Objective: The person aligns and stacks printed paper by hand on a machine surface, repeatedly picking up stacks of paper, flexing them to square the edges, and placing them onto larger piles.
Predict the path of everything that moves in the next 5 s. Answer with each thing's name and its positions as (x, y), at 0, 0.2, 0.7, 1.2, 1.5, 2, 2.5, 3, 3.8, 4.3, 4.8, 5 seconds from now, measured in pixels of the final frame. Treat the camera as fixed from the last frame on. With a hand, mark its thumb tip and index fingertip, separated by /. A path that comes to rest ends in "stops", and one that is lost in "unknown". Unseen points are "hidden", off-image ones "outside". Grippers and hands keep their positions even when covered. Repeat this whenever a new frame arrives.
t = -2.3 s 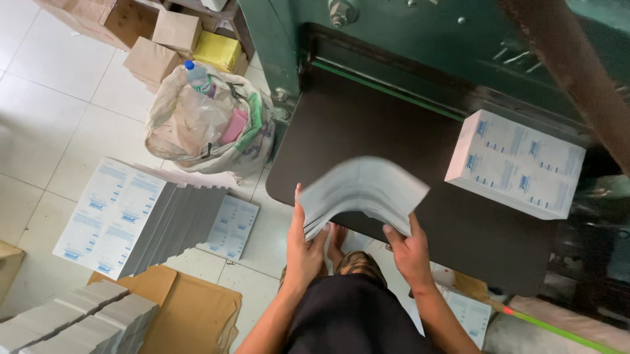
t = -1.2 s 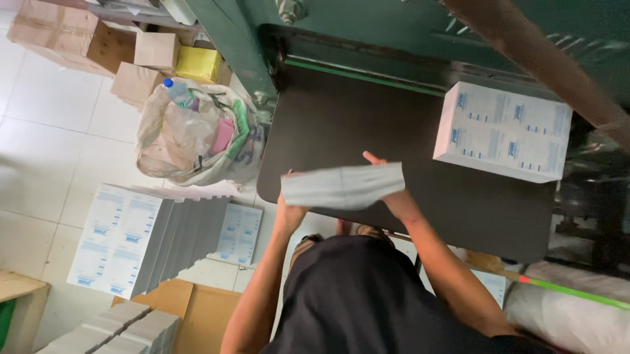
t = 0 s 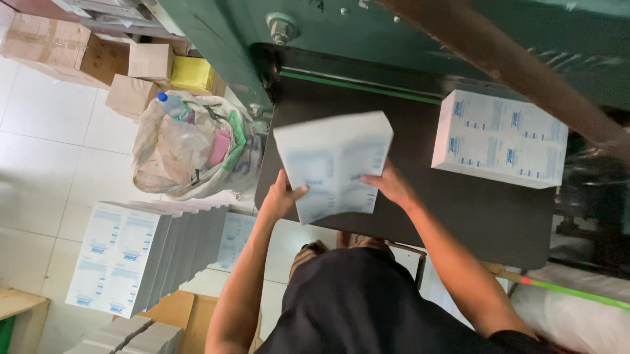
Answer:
stack of white sheets with blue print: (335, 165) (331, 167) (339, 201) (339, 219) (337, 216) (340, 202) (344, 199) (341, 191) (356, 178) (352, 179) (357, 180) (351, 168)
left hand: (308, 194)/(292, 187) (311, 169)/(310, 179) (321, 203)/(306, 180) (323, 217)/(305, 194) (320, 218)/(304, 195) (323, 214)/(308, 188) (316, 248)/(279, 215) (309, 223)/(298, 199) (332, 219)/(307, 185) (323, 215)/(299, 181) (321, 209)/(304, 170) (321, 199)/(310, 185)
right hand: (356, 182)/(371, 153) (338, 160)/(344, 156) (346, 185)/(352, 185) (349, 205)/(360, 201) (346, 214)/(359, 215) (356, 215)/(366, 212) (379, 240)/(391, 211) (383, 218)/(389, 194) (371, 212)/(377, 194) (371, 210)/(379, 184) (366, 205)/(383, 183) (367, 190)/(375, 176)

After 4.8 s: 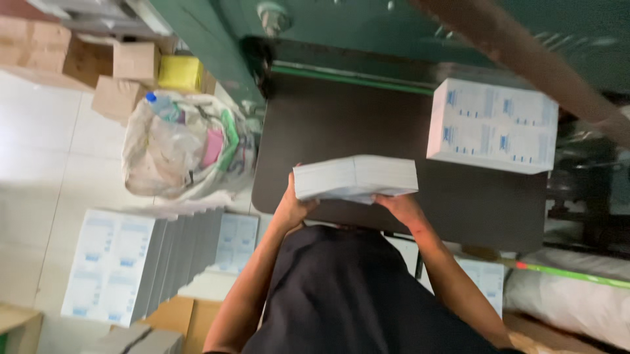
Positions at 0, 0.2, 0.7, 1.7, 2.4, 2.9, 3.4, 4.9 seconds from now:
stack of white sheets with blue print: (354, 177) (348, 165) (332, 182) (339, 204) (349, 211) (349, 199) (355, 182) (341, 185)
left hand: (320, 207)/(301, 169) (320, 197)/(307, 184) (323, 176)/(315, 177) (332, 201)/(322, 185) (312, 238)/(289, 195) (306, 230)/(292, 187) (319, 205)/(299, 167) (303, 214)/(286, 175)
right hand: (365, 201)/(380, 179) (365, 187)/(372, 173) (352, 185)/(367, 173) (347, 204)/(360, 209) (376, 245)/(408, 219) (379, 237)/(397, 205) (374, 212)/(374, 205) (376, 220)/(391, 196)

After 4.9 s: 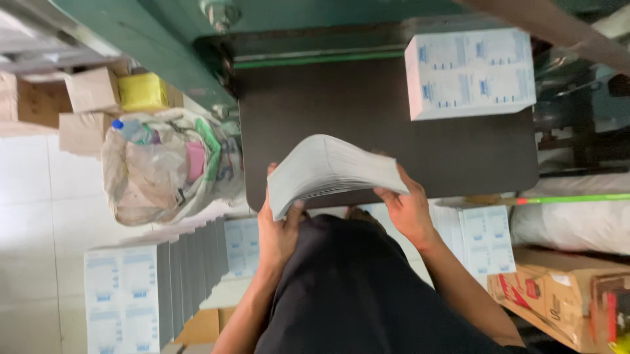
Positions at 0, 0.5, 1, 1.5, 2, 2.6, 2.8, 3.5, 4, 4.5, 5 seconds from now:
stack of white sheets with blue print: (333, 169) (329, 174) (330, 191) (327, 176) (322, 190) (325, 178) (327, 171) (323, 182) (315, 188) (319, 172) (323, 184)
left hand: (302, 208)/(274, 173) (302, 214)/(282, 180) (302, 228)/(266, 188) (300, 215)/(282, 188) (290, 220)/(253, 185) (302, 207)/(283, 179) (303, 211)/(271, 180) (295, 215)/(270, 183) (294, 209)/(276, 179) (270, 197)/(265, 180) (289, 195)/(282, 187)
right hand: (376, 195)/(386, 167) (363, 194)/(375, 186) (366, 203)/(374, 168) (368, 194)/(375, 186) (355, 194)/(367, 153) (333, 185)/(341, 158) (347, 189)/(353, 154) (369, 201)/(367, 151) (322, 211)/(292, 175) (375, 168)/(386, 141) (366, 180)/(375, 172)

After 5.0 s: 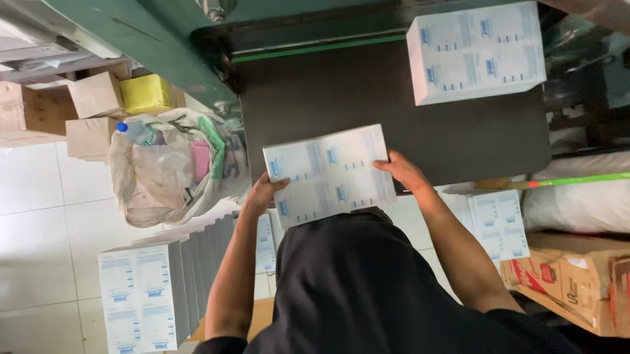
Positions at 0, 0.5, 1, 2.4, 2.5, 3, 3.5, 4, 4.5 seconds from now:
stack of white sheets with blue print: (329, 175) (338, 158) (336, 150) (343, 152) (345, 151) (341, 149) (343, 153) (401, 159) (485, 133)
left hand: (294, 187)/(287, 180) (292, 200)/(268, 173) (290, 186)/(261, 156) (288, 195)/(274, 178) (293, 199)/(273, 176) (298, 179)/(280, 152) (295, 189)/(280, 166) (364, 171)/(357, 170) (443, 144)/(435, 148)
right hand: (372, 168)/(381, 160) (389, 170)/(393, 140) (388, 163)/(393, 129) (395, 166)/(404, 139) (396, 165)/(404, 135) (389, 158)/(388, 129) (393, 159)/(398, 146) (453, 156)/(465, 154) (542, 130)/(541, 130)

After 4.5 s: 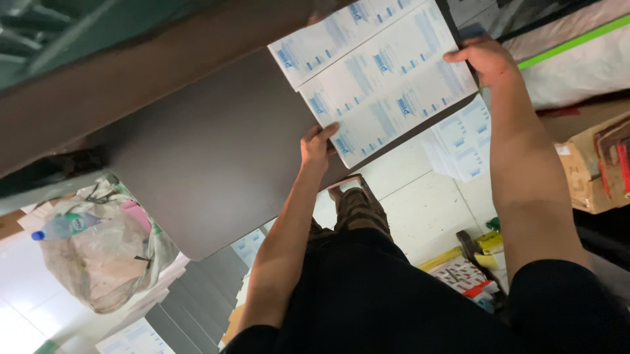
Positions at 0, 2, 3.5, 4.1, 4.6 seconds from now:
stack of white sheets with blue print: (467, 140) (484, 139) (485, 248) (326, 272) (259, 211)
right hand: (446, 63)/(448, 59) (492, 176)/(493, 186) (510, 270)/(488, 237) (354, 301)/(344, 276) (254, 232)/(274, 204)

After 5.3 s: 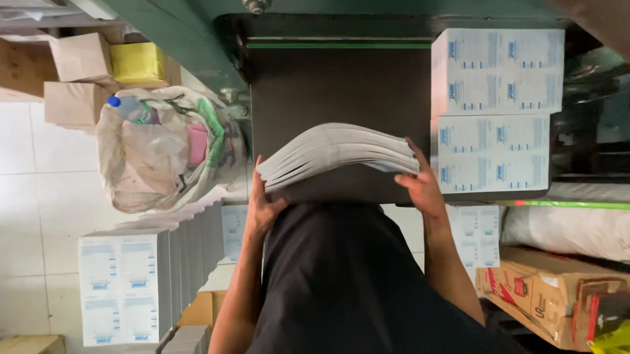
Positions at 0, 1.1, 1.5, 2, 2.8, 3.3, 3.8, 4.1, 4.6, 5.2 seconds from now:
stack of white sheets with blue print: (337, 148) (337, 137) (334, 147) (336, 144) (336, 153) (330, 144) (329, 153) (328, 153) (308, 153) (322, 159)
left hand: (286, 204)/(259, 160) (296, 194)/(259, 161) (288, 193)/(259, 159) (289, 187)/(253, 153) (289, 200)/(259, 171) (282, 191)/(264, 156) (283, 193)/(267, 160) (282, 192)/(269, 159) (276, 175)/(244, 140) (311, 163)/(308, 170)
right hand: (391, 182)/(406, 144) (396, 164)/(413, 133) (406, 138)/(407, 121) (398, 162)/(412, 118) (386, 173)/(403, 148) (381, 158)/(382, 120) (386, 165)/(382, 124) (374, 157)/(384, 99) (357, 171)/(352, 136) (340, 172)/(355, 160)

